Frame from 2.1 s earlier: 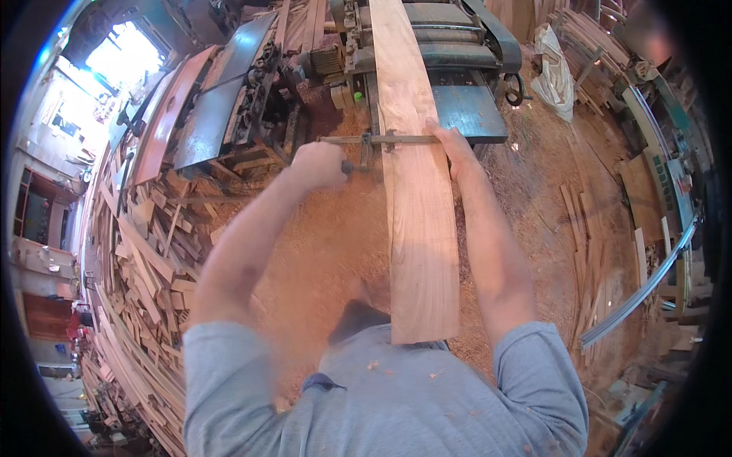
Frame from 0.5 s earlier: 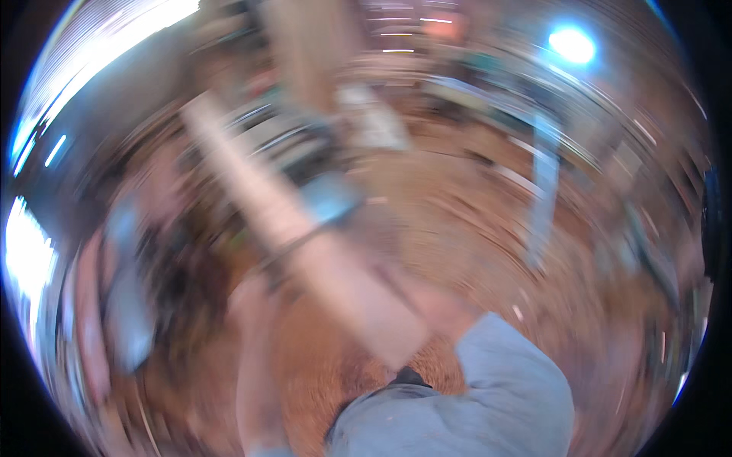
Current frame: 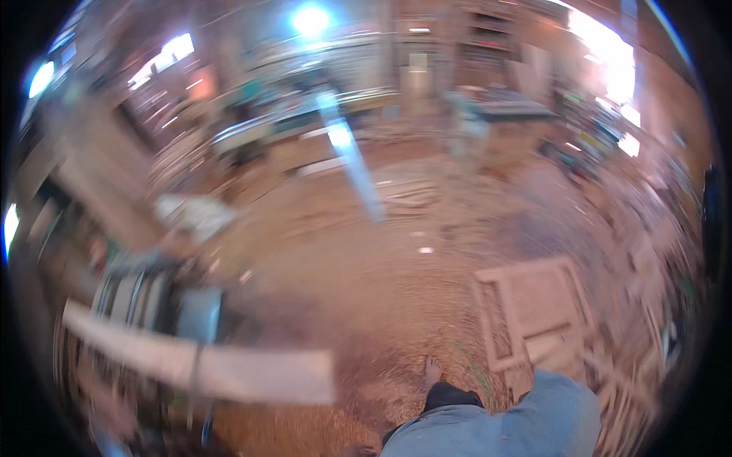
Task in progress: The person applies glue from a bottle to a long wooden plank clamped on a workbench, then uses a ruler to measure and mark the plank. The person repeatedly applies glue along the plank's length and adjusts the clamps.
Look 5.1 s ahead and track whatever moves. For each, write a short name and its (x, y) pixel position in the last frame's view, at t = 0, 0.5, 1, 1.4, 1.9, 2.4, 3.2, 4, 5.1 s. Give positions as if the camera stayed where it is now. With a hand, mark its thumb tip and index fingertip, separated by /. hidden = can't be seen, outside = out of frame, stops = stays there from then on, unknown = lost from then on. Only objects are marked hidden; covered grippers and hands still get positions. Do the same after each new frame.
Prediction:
left hand: (346, 416)/(339, 408) (399, 328)/(395, 329) (420, 270)/(414, 274) (454, 196)/(452, 199) (493, 182)/(490, 185) (548, 164)/(546, 166) (584, 167)/(582, 168) (625, 149)/(624, 151) (626, 113)/(626, 113)
right hand: (502, 375)/(505, 376) (494, 344)/(494, 355) (507, 298)/(510, 300) (495, 295)/(497, 306) (558, 179)/(558, 186) (582, 213)/(581, 218) (625, 180)/(624, 185) (635, 169)/(635, 171) (639, 162)/(639, 162)

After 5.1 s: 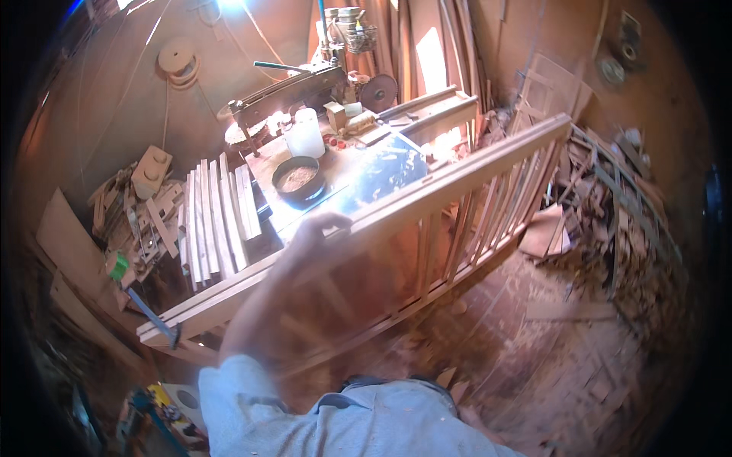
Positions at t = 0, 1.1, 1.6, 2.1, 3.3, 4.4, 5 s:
small white glue bottle with yellow nozzle: hidden (361, 19) hidden hidden outside outside outside
left hand: (347, 234)/(349, 225) (370, 161)/(368, 166) (372, 160)/(371, 162) (373, 155)/(371, 161) outside outside outside
right hand: (459, 402)/(459, 404) (373, 25)/(371, 25) (347, 25)/(344, 21) unknown

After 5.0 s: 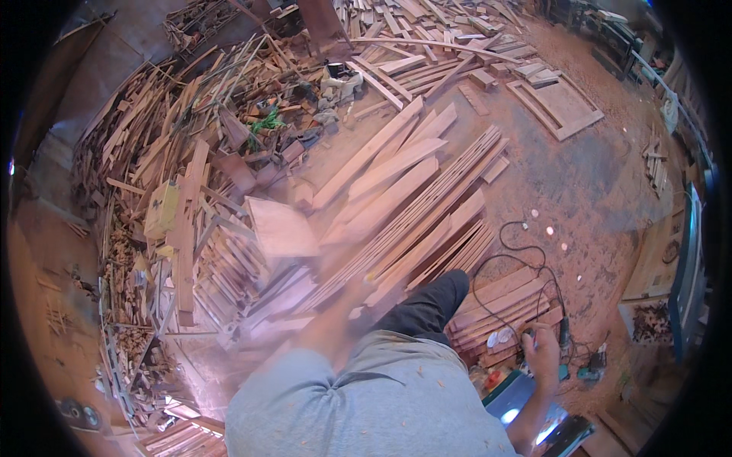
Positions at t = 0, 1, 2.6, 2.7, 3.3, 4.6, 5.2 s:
small white glue bottle with yellow nozzle: (367, 282) (526, 181) hidden hidden (595, 80) (596, 6) (599, 9)
left hand: (376, 290)/(368, 278) (529, 187)/(524, 184) (565, 91)/(562, 88) (569, 92)/(567, 88) (598, 86)/(594, 86) (596, 8)/(594, 6) (600, 11)/(598, 9)
right hand: (527, 339)/(534, 330) (598, 251)/(598, 253) (621, 132)/(622, 139) (623, 129)/(623, 137) (638, 126)/(637, 129) (613, 67)/(613, 69) (611, 58)/(610, 61)

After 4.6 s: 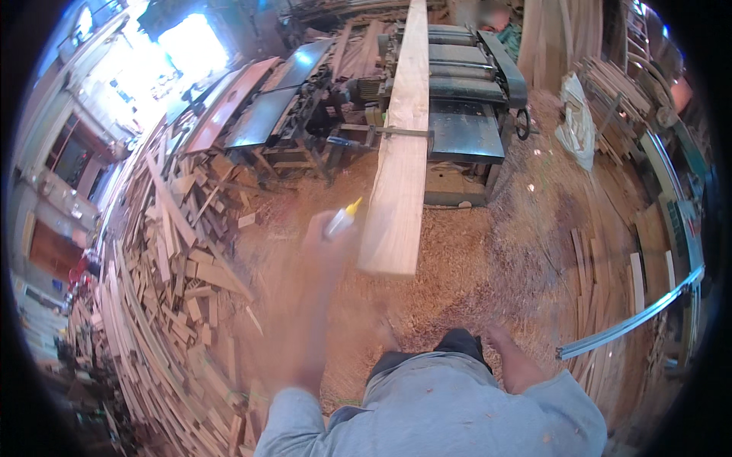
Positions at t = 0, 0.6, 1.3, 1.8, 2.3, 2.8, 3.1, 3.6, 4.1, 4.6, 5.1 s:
small white glue bottle with yellow nozzle: (341, 221) (365, 156) (367, 156) (365, 163) (364, 168) (367, 148) (367, 147) (368, 148) (368, 150) (368, 156) (366, 161)
left hand: (352, 229)/(338, 219) (373, 160)/(363, 150) (375, 160)/(365, 152) (372, 168)/(362, 162) (370, 171)/(360, 163) (375, 150)/(365, 144) (377, 150)/(366, 144) (376, 149)/(365, 145) (377, 151)/(366, 146) (375, 158)/(365, 153) (373, 163)/(363, 158)
right hand: (483, 328)/(484, 330) (474, 331)/(473, 340) (474, 331)/(476, 335) (482, 328)/(484, 332) stops

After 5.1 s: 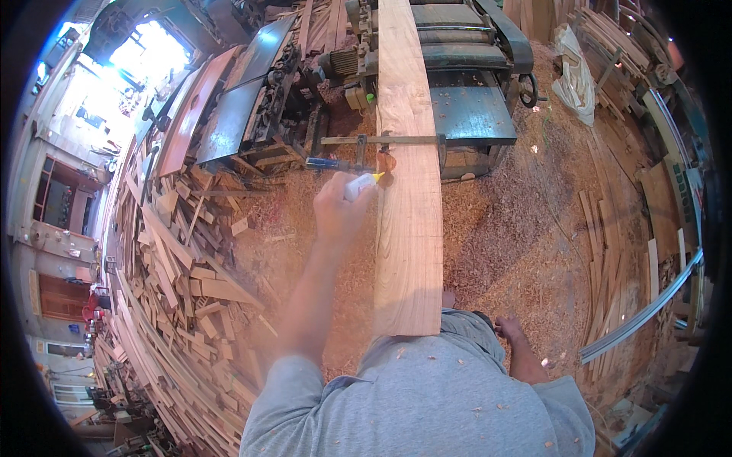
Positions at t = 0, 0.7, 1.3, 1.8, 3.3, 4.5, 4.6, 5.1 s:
small white glue bottle with yellow nozzle: (361, 185) (360, 198) (354, 192) (382, 102) hidden hidden hidden hidden
left hand: (371, 186)/(357, 181) (371, 200)/(356, 195) (366, 196)/(354, 188) (393, 111)/(387, 101) (576, 364)/(588, 356) outside outside outside
right hand: (496, 319)/(501, 319) (496, 319)/(501, 319) (497, 317)/(502, 314) (492, 315)/(491, 322) (469, 412)/(463, 414) (510, 454)/(503, 453) (500, 452)/(495, 449) outside

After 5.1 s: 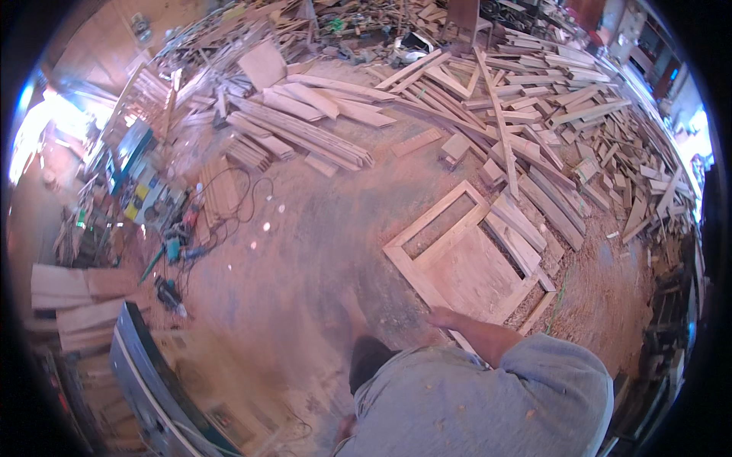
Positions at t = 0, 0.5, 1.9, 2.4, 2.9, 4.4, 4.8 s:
left hand: (357, 410)/(355, 411) (281, 228)/(281, 232) (303, 91)/(303, 95) (323, 78)/(322, 81) (305, 29)/(305, 31) outside outside
right hand: (423, 320)/(429, 316) (418, 223)/(423, 231) (389, 58)/(392, 65) (367, 53)/(373, 57) (354, 28)/(358, 35) (366, 39)/(369, 45) (353, 58)/(352, 64)

